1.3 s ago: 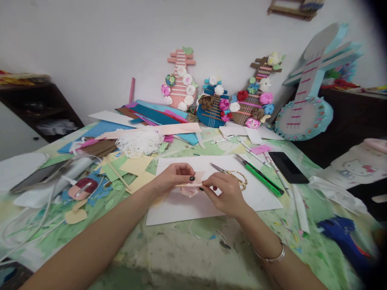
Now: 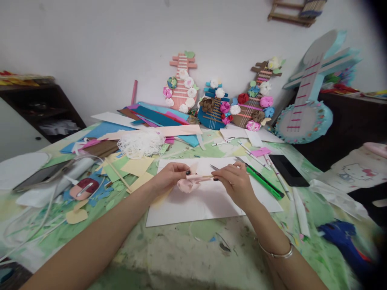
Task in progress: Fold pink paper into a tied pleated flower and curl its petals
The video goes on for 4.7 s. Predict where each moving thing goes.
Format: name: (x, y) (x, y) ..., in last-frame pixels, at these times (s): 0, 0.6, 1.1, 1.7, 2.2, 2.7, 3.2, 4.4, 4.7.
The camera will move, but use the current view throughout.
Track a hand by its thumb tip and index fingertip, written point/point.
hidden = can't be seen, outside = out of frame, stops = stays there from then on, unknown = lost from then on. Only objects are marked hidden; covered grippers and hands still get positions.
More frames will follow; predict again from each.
pink pleated paper flower: (188, 184) (196, 192) (192, 219) (191, 207) (198, 186) (199, 185) (201, 190) (207, 198) (203, 195)
thin wooden stick: (213, 176) (222, 175) (216, 184) (199, 200) (220, 177) (222, 179) (222, 179) (221, 179) (220, 182)
left hand: (192, 173)/(191, 176) (197, 181)/(196, 184) (200, 183)/(199, 184) (195, 180)/(195, 176) (200, 188)/(203, 183) (194, 180)/(193, 181) (200, 182)/(200, 181) (203, 189)/(200, 182) (203, 189)/(200, 181)
right hand: (218, 174)/(213, 176) (214, 180)/(210, 175) (203, 196)/(201, 192) (204, 207)/(201, 200) (207, 186)/(209, 184) (209, 184)/(208, 182) (205, 183)/(204, 180) (206, 185)/(209, 182) (205, 187)/(206, 179)

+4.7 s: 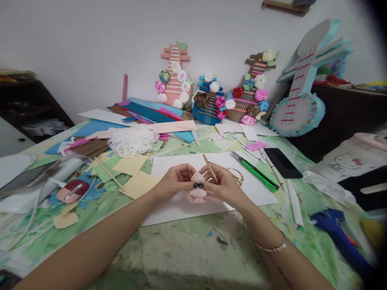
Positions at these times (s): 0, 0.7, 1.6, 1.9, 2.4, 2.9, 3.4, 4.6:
pink pleated paper flower: (198, 192) (194, 190) (194, 192) (193, 193) (193, 195) (193, 195) (195, 193) (196, 171)
thin wooden stick: (215, 177) (208, 173) (212, 177) (212, 177) (212, 178) (213, 177) (213, 176) (208, 182)
left hand: (198, 186)/(195, 178) (198, 182)/(200, 179) (197, 183)/(200, 177) (196, 177)/(199, 178) (196, 182)/(200, 180) (196, 180)/(199, 180) (197, 183)/(200, 181) (194, 184)/(195, 182)
right hand: (200, 183)/(201, 175) (204, 181)/(199, 175) (210, 178)/(195, 175) (210, 177)/(196, 175) (207, 178)/(202, 179) (204, 177)/(204, 180) (201, 178)/(206, 181) (201, 185)/(205, 187)

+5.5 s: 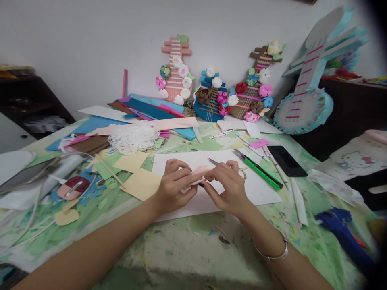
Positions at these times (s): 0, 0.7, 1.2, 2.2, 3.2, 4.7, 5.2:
pink pleated paper flower: (199, 173) (199, 186) (197, 188) (196, 188) (195, 185) (197, 181) (199, 174)
thin wooden stick: (209, 178) (214, 177) (214, 177) (218, 174) (217, 175) (217, 173) (216, 171)

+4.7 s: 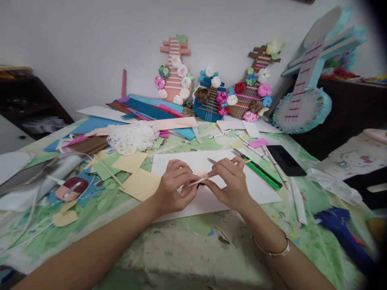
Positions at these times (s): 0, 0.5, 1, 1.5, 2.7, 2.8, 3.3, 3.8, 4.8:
pink pleated paper flower: (196, 180) (198, 174) (198, 169) (197, 175) (193, 189) (192, 189) (190, 190) (190, 191) (193, 184)
thin wooden stick: (216, 173) (215, 171) (216, 171) (215, 171) (220, 173) (219, 172) (218, 173) (218, 172) (207, 158)
left hand: (195, 185)/(201, 181) (193, 179)/(200, 177) (192, 177)/(195, 176) (194, 178)/(195, 181) (199, 181)/(194, 185) (198, 182)/(193, 185) (195, 185)/(193, 185) (195, 180)/(200, 182) (196, 175)/(193, 183)
right hand: (204, 178)/(212, 179) (204, 175)/(210, 176) (202, 175)/(209, 176) (202, 176)/(208, 177) (203, 178)/(212, 180) (203, 178)/(211, 179) (201, 179)/(210, 180) (201, 180)/(210, 180) (201, 182)/(195, 180)

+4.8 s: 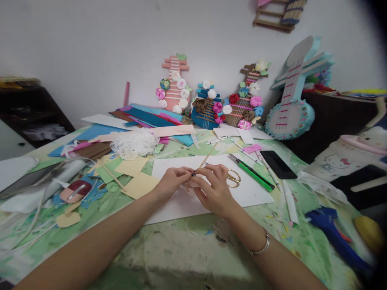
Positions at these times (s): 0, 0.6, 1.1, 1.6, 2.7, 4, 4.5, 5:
pink pleated paper flower: (192, 184) (192, 184) (192, 186) (192, 183) (196, 174) stops
thin wooden stick: (204, 161) (201, 158) (203, 160) (204, 156) (216, 166) stops
left hand: (194, 176)/(192, 184) (194, 174)/(195, 177) (195, 175)/(194, 180) (194, 174)/(192, 178) (198, 182)/(194, 185) stops
right hand: (199, 183)/(193, 181) (200, 182)/(198, 184) (198, 183)/(197, 185) (209, 178)/(206, 167) (219, 161)/(219, 162) (221, 160)/(219, 162) stops

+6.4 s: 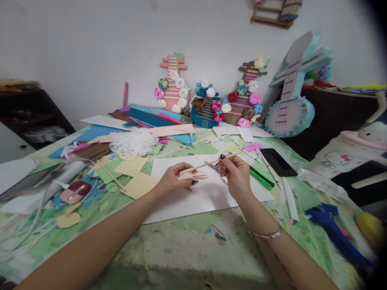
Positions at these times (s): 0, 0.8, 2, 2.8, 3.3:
pink pleated paper flower: (191, 176) (190, 174) (194, 193) (191, 197) (193, 190)
thin wooden stick: (213, 162) (216, 181) stops
left hand: (196, 182)/(195, 173) (196, 180)/(193, 170) (197, 182)/(197, 176) (199, 187)/(192, 180) (195, 181)/(192, 180)
right hand: (222, 157)/(223, 161) (201, 173)/(202, 172) (200, 177)/(201, 179) (200, 180)/(200, 176) (200, 178)/(201, 175)

